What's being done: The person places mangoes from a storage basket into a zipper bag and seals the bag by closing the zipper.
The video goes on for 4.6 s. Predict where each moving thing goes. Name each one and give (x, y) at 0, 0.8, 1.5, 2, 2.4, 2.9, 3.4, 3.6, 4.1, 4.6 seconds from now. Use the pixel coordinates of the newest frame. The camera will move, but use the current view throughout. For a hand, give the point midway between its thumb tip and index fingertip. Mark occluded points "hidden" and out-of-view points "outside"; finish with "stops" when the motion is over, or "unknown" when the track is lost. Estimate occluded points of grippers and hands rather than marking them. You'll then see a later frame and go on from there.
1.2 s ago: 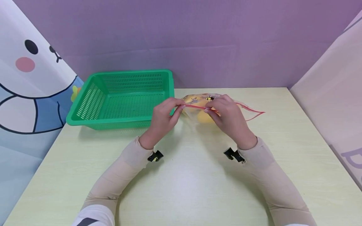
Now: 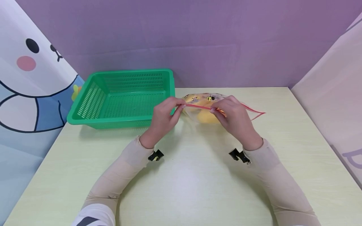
right hand: (210, 111) (216, 112) (219, 112) (220, 112) (222, 112) (223, 112) (226, 112) unknown

